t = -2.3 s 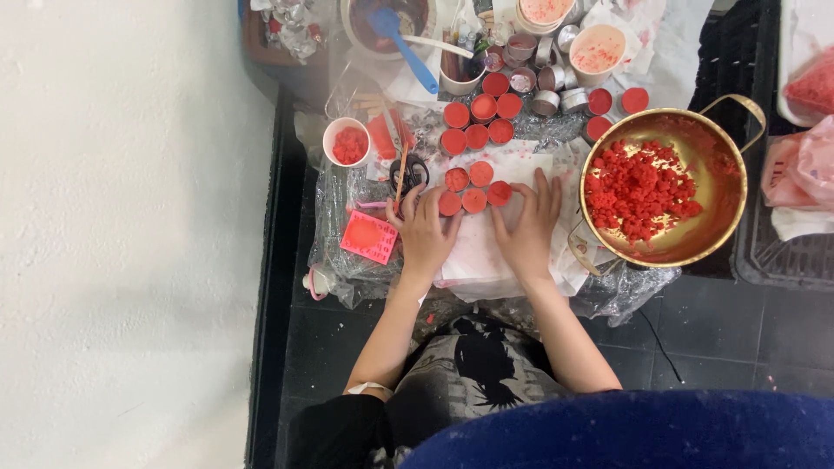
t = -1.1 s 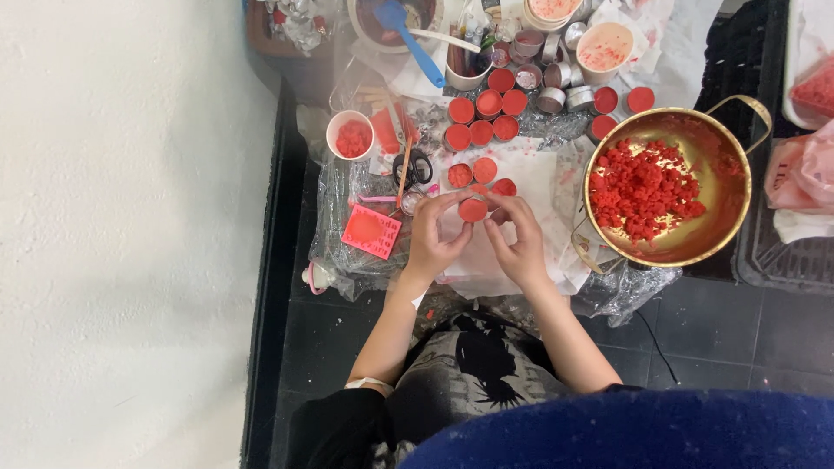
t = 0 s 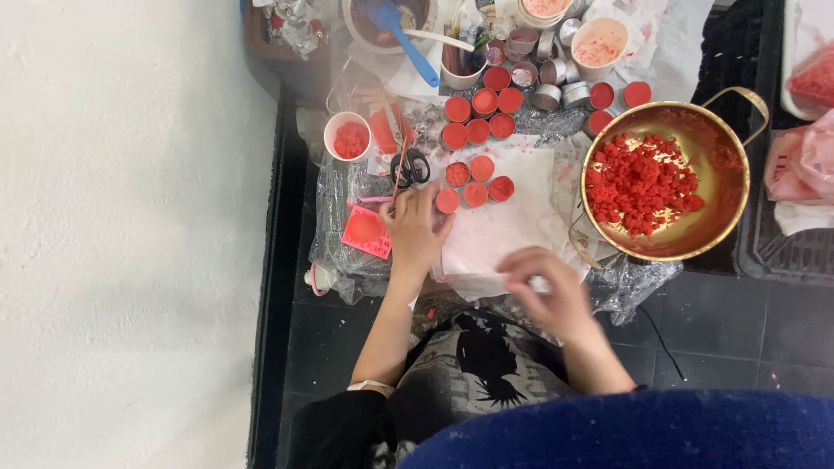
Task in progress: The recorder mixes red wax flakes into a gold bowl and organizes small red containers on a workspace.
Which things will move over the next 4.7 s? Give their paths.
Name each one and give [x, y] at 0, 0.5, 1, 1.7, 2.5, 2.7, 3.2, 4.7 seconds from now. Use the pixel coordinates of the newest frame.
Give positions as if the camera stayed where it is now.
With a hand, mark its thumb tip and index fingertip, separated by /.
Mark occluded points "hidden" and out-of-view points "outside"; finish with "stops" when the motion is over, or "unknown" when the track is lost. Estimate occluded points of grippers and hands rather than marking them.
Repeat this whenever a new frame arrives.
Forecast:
pink square silicone mold: [367, 232] [367, 232] [367, 232] [367, 232] [370, 235] [371, 235] [362, 237] [367, 249]
left hand: [455, 215]/[434, 180] [591, 199]/[600, 178] [459, 195]/[458, 183] [362, 198]/[360, 193] [366, 223]/[352, 207] [365, 220]/[352, 202] [347, 221]/[347, 206] [352, 219]/[352, 205]
right hand: [509, 281]/[511, 280] [678, 203]/[678, 192] [627, 200]/[637, 207] [447, 227]/[441, 212] [451, 218]/[443, 208] [449, 219]/[443, 209] [394, 244]/[386, 226] [394, 239]/[387, 230]

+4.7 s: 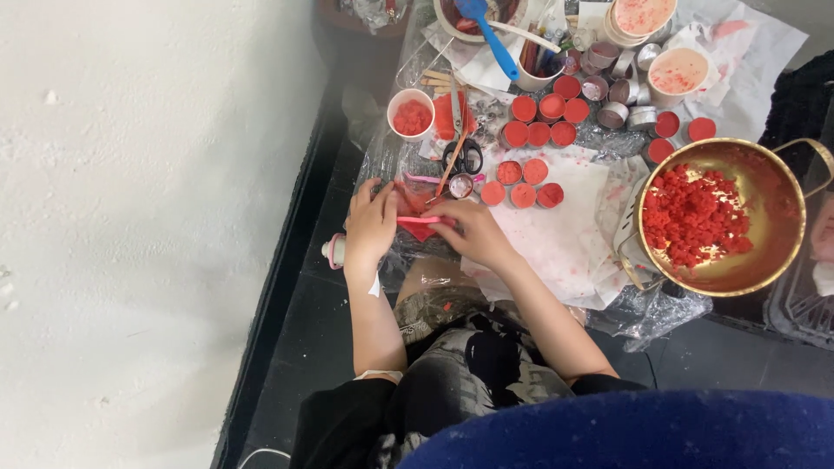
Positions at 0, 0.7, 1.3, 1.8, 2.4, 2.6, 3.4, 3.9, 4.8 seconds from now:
pink square silicone mold: [418, 224] [547, 185] [538, 182] [538, 180] [541, 179] [542, 179] [540, 179] [540, 182] [529, 208]
long orange tweezers: [450, 167] [450, 167] [450, 167] [450, 157] [452, 144] stops
left hand: [392, 197]/[392, 185] [399, 188]/[395, 181] [399, 181]/[395, 176] [430, 204]/[433, 195] [433, 196]/[428, 182] [435, 196]/[434, 191] [430, 199]/[427, 193] [408, 128]/[403, 125] [450, 180]/[446, 165]
right hand: [433, 225]/[428, 214] [566, 190]/[571, 184] [557, 184]/[560, 179] [555, 180]/[557, 177] [554, 179]/[557, 174] [554, 179]/[557, 174] [552, 180]/[557, 175] [552, 182]/[556, 177] [540, 203]/[542, 195]

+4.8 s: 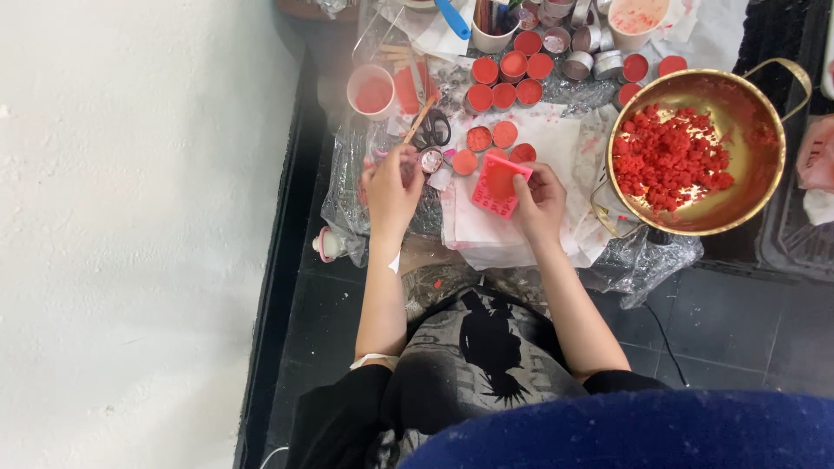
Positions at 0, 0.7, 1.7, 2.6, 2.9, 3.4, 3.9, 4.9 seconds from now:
pink square silicone mold: [500, 185] [499, 186] [501, 186] [500, 184] [501, 185] [500, 183] [501, 184] [484, 186]
left hand: [419, 165]/[412, 151] [408, 182]/[405, 175] [410, 183]/[407, 181] [413, 183]/[412, 179] [414, 183]/[411, 177] [415, 189]/[416, 181] [417, 192]/[413, 185] [476, 203]/[459, 174]

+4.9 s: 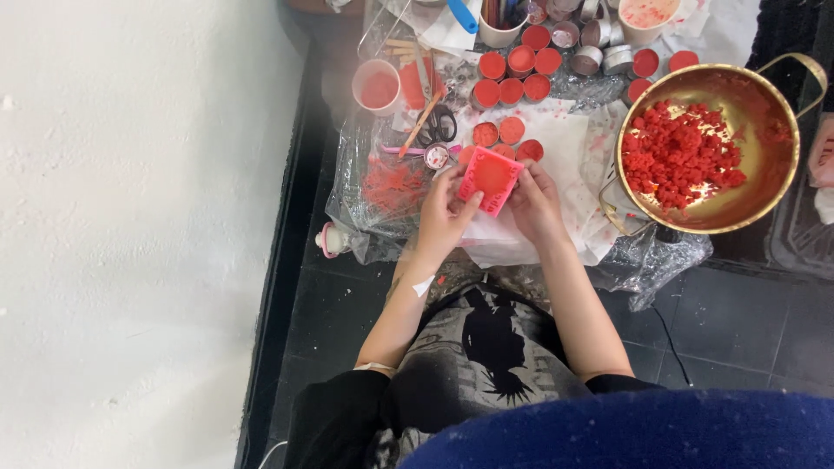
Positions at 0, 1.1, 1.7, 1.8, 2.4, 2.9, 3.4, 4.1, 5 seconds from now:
pink square silicone mold: [489, 180] [467, 165] [478, 169] [480, 169] [490, 178] [491, 179] [492, 188] [491, 173] [490, 184]
left hand: [480, 197]/[463, 167] [449, 184]/[439, 161] [476, 194]/[442, 155] [479, 194]/[440, 153] [497, 196]/[493, 175] [500, 199]/[494, 176] [479, 195]/[468, 163] [465, 191]/[466, 167] [466, 190]/[463, 181]
right hand: [525, 170]/[517, 167] [509, 182]/[501, 170] [518, 175]/[510, 171] [519, 176]/[511, 170] [508, 183]/[503, 181] [510, 186]/[504, 182] [524, 170]/[520, 166] [518, 172]/[518, 149] [514, 179]/[522, 170]

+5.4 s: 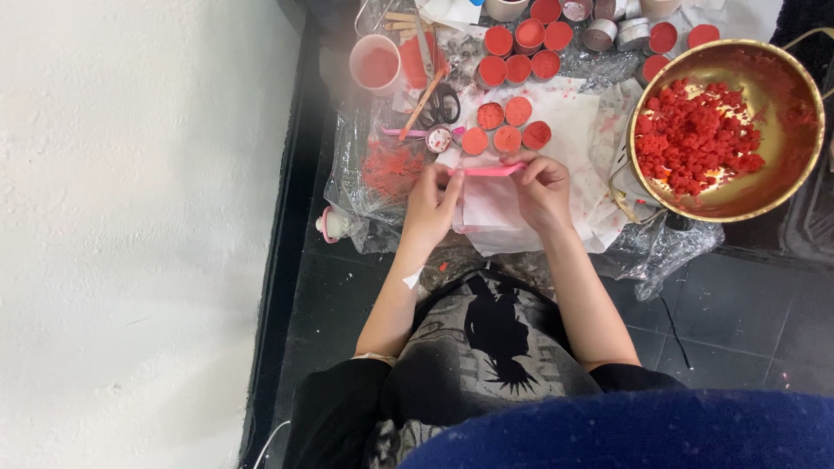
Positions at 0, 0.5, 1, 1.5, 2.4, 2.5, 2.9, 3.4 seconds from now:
pink square silicone mold: [490, 171] [471, 176] [390, 150] [338, 154] [359, 151] [360, 150] stops
left hand: [460, 176]/[452, 172] [456, 173]/[460, 154] [370, 159]/[370, 139] [322, 164]/[322, 145] [358, 162]/[353, 148] [359, 163]/[355, 146] stops
right hand: [512, 173]/[523, 181] [522, 169]/[517, 163] [507, 191]/[509, 178] [494, 190]/[498, 185] [400, 173]/[402, 163] [394, 174]/[395, 166] [400, 172]/[400, 168] [407, 184]/[391, 165]

